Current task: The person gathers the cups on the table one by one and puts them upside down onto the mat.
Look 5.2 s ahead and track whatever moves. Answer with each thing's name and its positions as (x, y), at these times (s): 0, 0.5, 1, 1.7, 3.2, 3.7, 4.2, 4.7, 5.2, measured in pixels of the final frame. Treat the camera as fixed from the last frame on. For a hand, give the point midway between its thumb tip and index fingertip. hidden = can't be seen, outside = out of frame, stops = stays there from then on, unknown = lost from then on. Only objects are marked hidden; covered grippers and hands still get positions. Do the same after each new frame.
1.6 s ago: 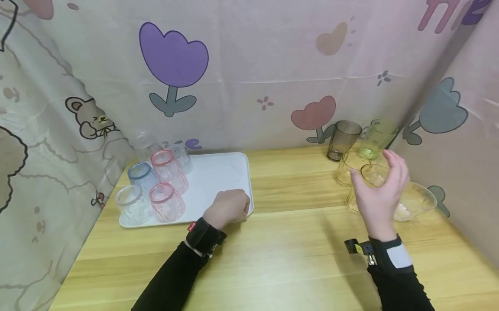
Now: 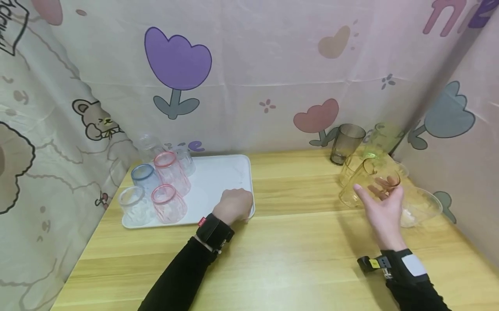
tall amber cup: (368, 183) (319, 163) (276, 159) (274, 161) (265, 164) (246, 153) (229, 148) (220, 149) (213, 151)
left hand: (245, 220) (246, 223) (248, 225) (252, 216) (262, 170) (247, 159) (233, 145) (220, 138) (213, 139)
right hand: (378, 181) (334, 159) (292, 151) (290, 153) (276, 161) (269, 169) (255, 197) (255, 201) (255, 203)

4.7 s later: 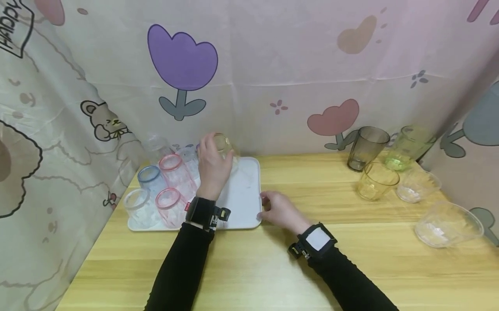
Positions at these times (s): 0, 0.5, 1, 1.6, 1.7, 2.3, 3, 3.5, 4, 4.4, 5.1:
tall amber cup: (225, 153) (219, 155) (216, 155) (215, 156) (215, 156) stops
left hand: (226, 141) (219, 141) (217, 140) (216, 142) (216, 142) (225, 141) (260, 177) (266, 207) stops
right hand: (262, 209) (262, 210) (262, 210) (262, 210) (262, 210) (265, 204) (304, 161) (362, 149) (404, 163) (398, 172) (391, 179)

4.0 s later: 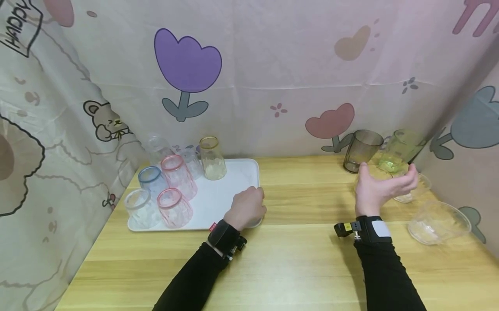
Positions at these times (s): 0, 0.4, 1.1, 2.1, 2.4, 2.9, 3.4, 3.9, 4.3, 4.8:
short amber cup: (374, 181) (374, 181) (375, 180) (369, 175) (357, 169) (327, 164) (300, 170) (288, 175) (286, 175) (276, 166)
left hand: (265, 208) (265, 207) (266, 207) (266, 207) (266, 207) (266, 206) (271, 194) (284, 183) (289, 184) (278, 172)
right hand: (398, 163) (392, 172) (385, 179) (377, 173) (370, 168) (344, 159) (314, 164) (296, 170) stops

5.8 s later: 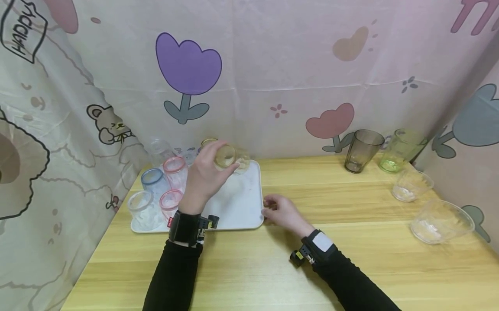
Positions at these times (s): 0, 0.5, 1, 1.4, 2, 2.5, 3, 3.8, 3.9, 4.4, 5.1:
short amber cup: (233, 158) (223, 167) (219, 175) (216, 180) (214, 183) (212, 184) (213, 184) (211, 181) stops
left hand: (235, 154) (226, 153) (222, 162) (221, 166) (218, 173) (217, 173) (221, 165) (256, 175) (259, 181) (263, 206) (262, 206)
right hand: (266, 208) (264, 211) (265, 211) (265, 211) (265, 211) (265, 212) (264, 209) (306, 154) (319, 145) (376, 128) (376, 139)

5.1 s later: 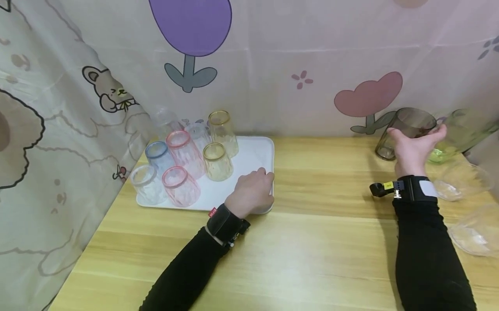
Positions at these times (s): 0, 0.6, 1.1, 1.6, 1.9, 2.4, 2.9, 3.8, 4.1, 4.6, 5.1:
tall smoky gray cup: (403, 134) (401, 134) (383, 124) (359, 117) (336, 122) (314, 133) (299, 145) (269, 137) (246, 149) (225, 168) (217, 180)
left hand: (273, 193) (279, 194) (280, 196) (282, 187) (289, 163) (293, 156) (296, 161) (269, 141) (252, 142) (233, 152) (222, 163)
right hand: (426, 123) (415, 126) (403, 116) (379, 106) (360, 107) (334, 120) (314, 137) (293, 153) (281, 172) (274, 190) (276, 192)

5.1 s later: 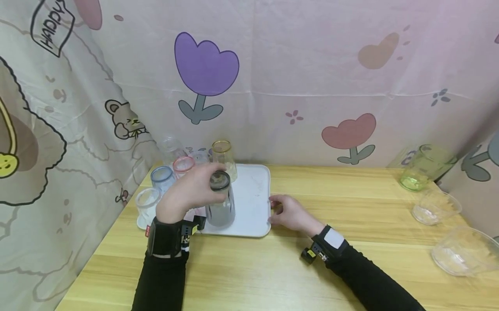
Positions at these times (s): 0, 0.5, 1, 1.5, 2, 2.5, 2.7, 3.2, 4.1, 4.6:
tall smoky gray cup: (220, 199) (215, 203) (212, 205) stops
left hand: (226, 182) (220, 190) (216, 192) (217, 185) (256, 180) (275, 204) (277, 213) (271, 226) stops
right hand: (273, 213) (273, 213) (273, 213) (273, 212) (276, 207) (296, 180) (303, 173) (321, 161) (430, 172) (456, 187)

